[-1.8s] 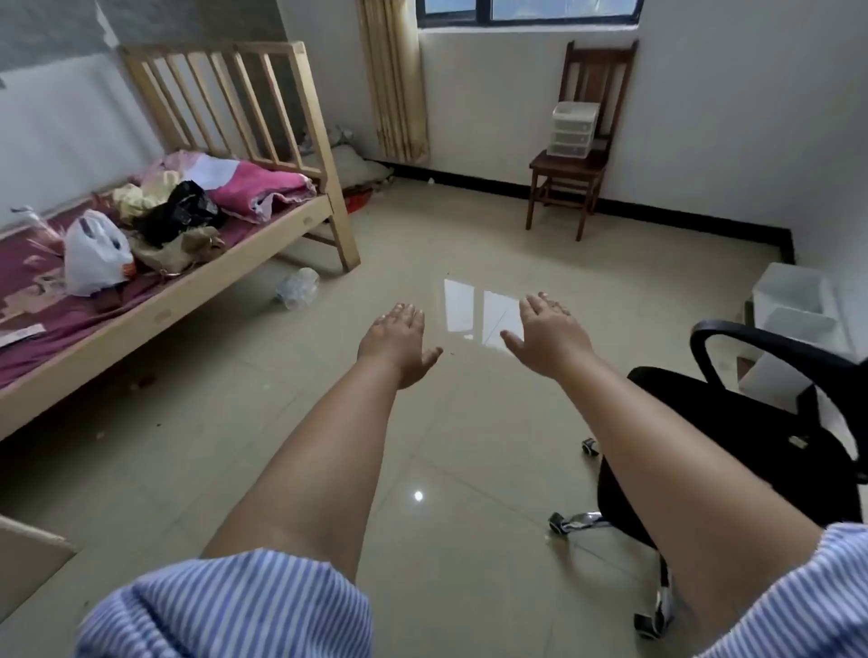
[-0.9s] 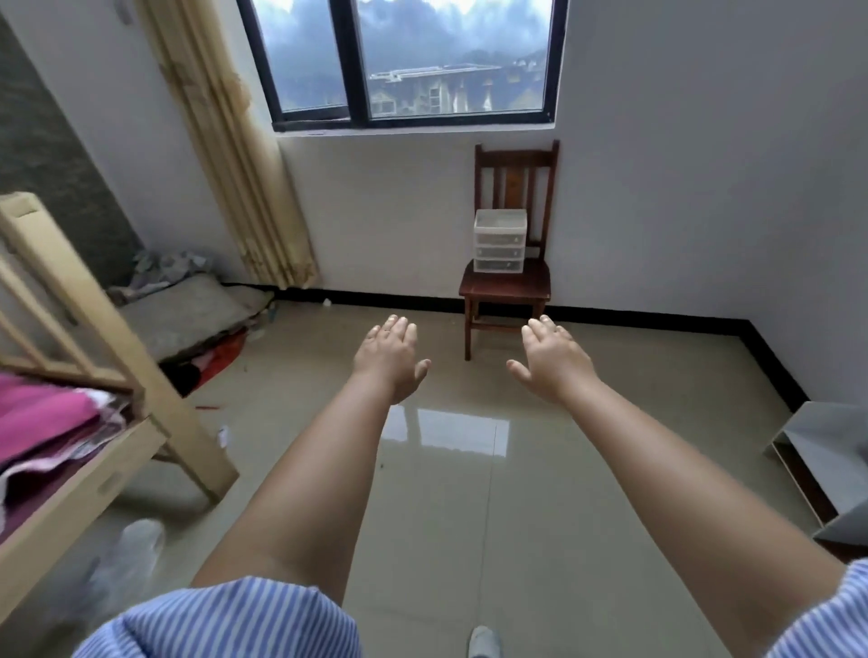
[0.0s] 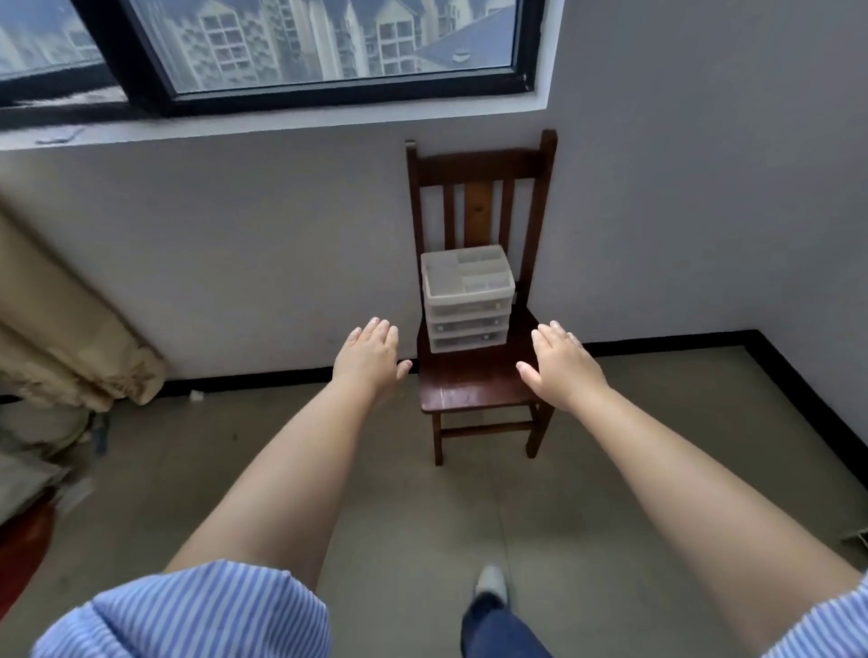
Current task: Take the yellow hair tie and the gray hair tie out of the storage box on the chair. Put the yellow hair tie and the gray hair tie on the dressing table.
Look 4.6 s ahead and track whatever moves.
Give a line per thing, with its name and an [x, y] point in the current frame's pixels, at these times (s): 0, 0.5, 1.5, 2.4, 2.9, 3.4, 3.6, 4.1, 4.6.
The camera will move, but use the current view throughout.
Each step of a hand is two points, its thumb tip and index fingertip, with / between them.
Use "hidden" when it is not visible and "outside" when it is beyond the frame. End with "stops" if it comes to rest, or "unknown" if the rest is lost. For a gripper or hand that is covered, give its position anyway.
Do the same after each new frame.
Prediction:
clear plastic box drawer: [468, 339] [468, 339] [482, 352] [486, 361] [473, 341] [479, 351] [479, 351] [479, 351] hidden
yellow hair tie: hidden hidden [454, 311] [452, 304] [418, 302] [424, 376] [425, 394] [293, 469] outside
gray scrunchie hair tie: hidden hidden [494, 314] [486, 348] [459, 330] [460, 359] [461, 370] [287, 443] outside
left hand: [407, 355]/[390, 318] [425, 285]/[418, 269] [428, 319]/[435, 301] [448, 308]/[444, 312] [413, 309]/[411, 311] [419, 383]/[418, 386] [420, 400]/[420, 402] [299, 491]/[297, 492] outside
right hand: [518, 361]/[535, 327] [476, 298]/[487, 301] [479, 336]/[479, 346] [492, 349]/[493, 357] [467, 316]/[466, 320] [468, 369]/[464, 361] [469, 374]/[467, 375] [337, 451]/[323, 441] outside

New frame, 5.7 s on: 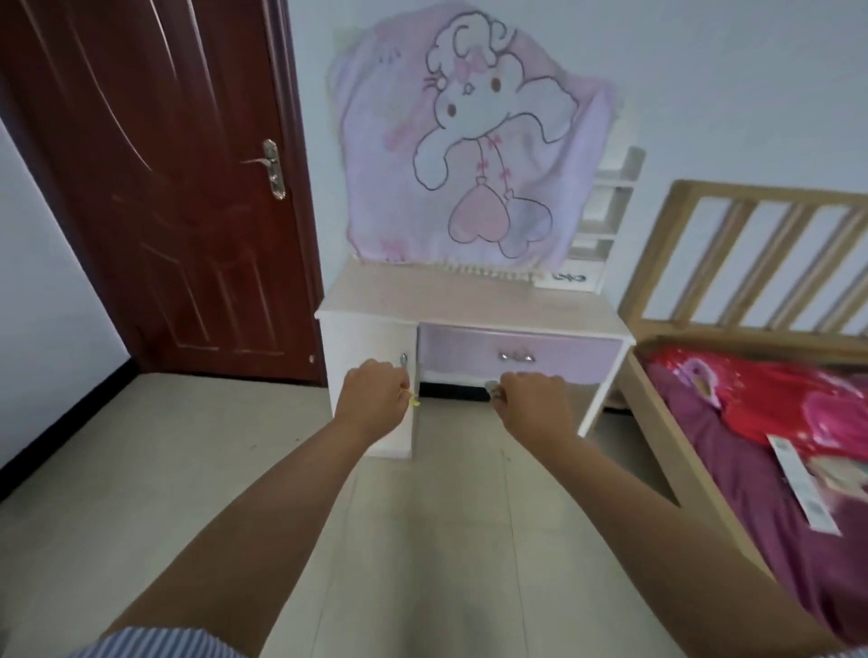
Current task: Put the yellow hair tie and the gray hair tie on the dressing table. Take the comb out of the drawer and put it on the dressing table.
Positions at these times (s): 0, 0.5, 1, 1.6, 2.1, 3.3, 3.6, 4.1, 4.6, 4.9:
yellow hair tie: [414, 400] [385, 295] [368, 269] [381, 275] stops
gray scrunchie hair tie: [494, 391] [427, 286] [402, 266] [416, 277] stops
wooden drawer with lilac front: [518, 357] [518, 357] [518, 357] [518, 357] [518, 357] [524, 395] [516, 412] stops
teal wide-tooth comb: hidden hidden hidden hidden hidden [471, 344] [466, 352] [466, 348] [436, 293] [444, 289]
teal rat-tail comb: hidden hidden hidden hidden hidden [479, 358] [476, 360] [482, 352] [471, 308] [466, 298]
left hand: [402, 383]/[404, 384] [381, 279]/[382, 280] [363, 256]/[364, 259] [380, 283]/[382, 276] [463, 330]/[468, 319] [472, 386]/[476, 379] [452, 365]/[449, 362] [447, 360]/[444, 359] [436, 304]/[426, 301] [448, 312]/[434, 302]
right hand: [502, 388]/[504, 389] [432, 273]/[437, 282] [408, 259]/[408, 264] [421, 291]/[426, 281] [511, 343]/[513, 345] [528, 369]/[526, 368] [490, 369]/[489, 377] [497, 358]/[497, 354] [478, 298]/[473, 294] [491, 307]/[484, 297]

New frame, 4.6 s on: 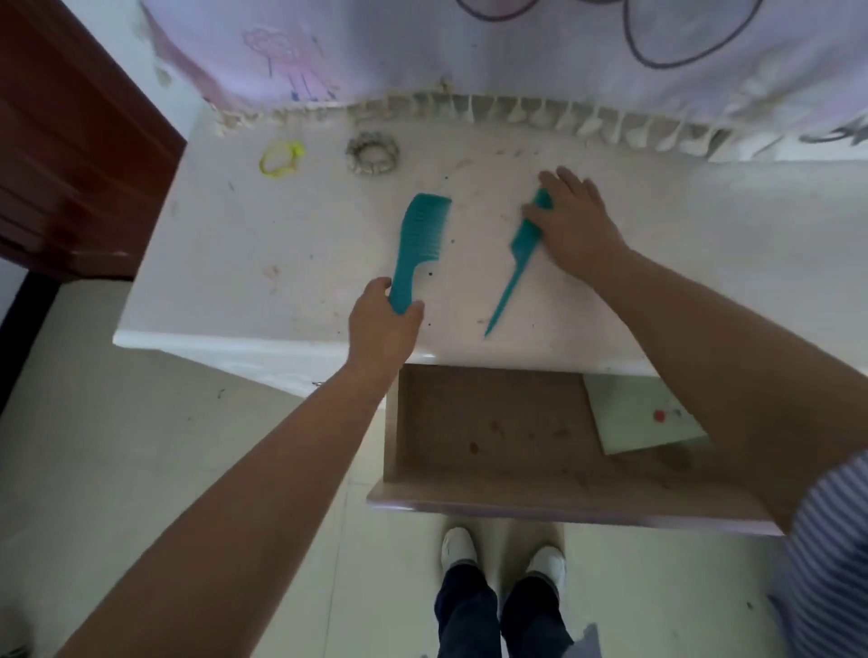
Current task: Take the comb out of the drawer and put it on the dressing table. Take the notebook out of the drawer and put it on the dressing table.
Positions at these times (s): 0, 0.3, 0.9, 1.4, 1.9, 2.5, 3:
wooden drawer with lilac front: [583, 454] [583, 454] [583, 454] [583, 454] [583, 454] [622, 442] [597, 384]
teal wide-tooth comb: [414, 248] [438, 225] [448, 238] stops
teal rat-tail comb: [521, 258] [507, 227] stops
light green notebook with stickers: [644, 410] [644, 410] [641, 407] [716, 471] [666, 267] [674, 268] [674, 268]
left hand: [414, 293]/[389, 274] [451, 307]/[413, 271] [612, 425]/[598, 420] [647, 491]/[622, 485] [601, 316]/[569, 296] [613, 510]/[627, 445] [561, 388]/[543, 320]
right hand: [542, 226]/[528, 206] [579, 269]/[560, 226] [658, 413]/[720, 388] [780, 479]/[791, 469] [732, 312]/[781, 260] [736, 510]/[749, 451] [716, 433]/[756, 361]

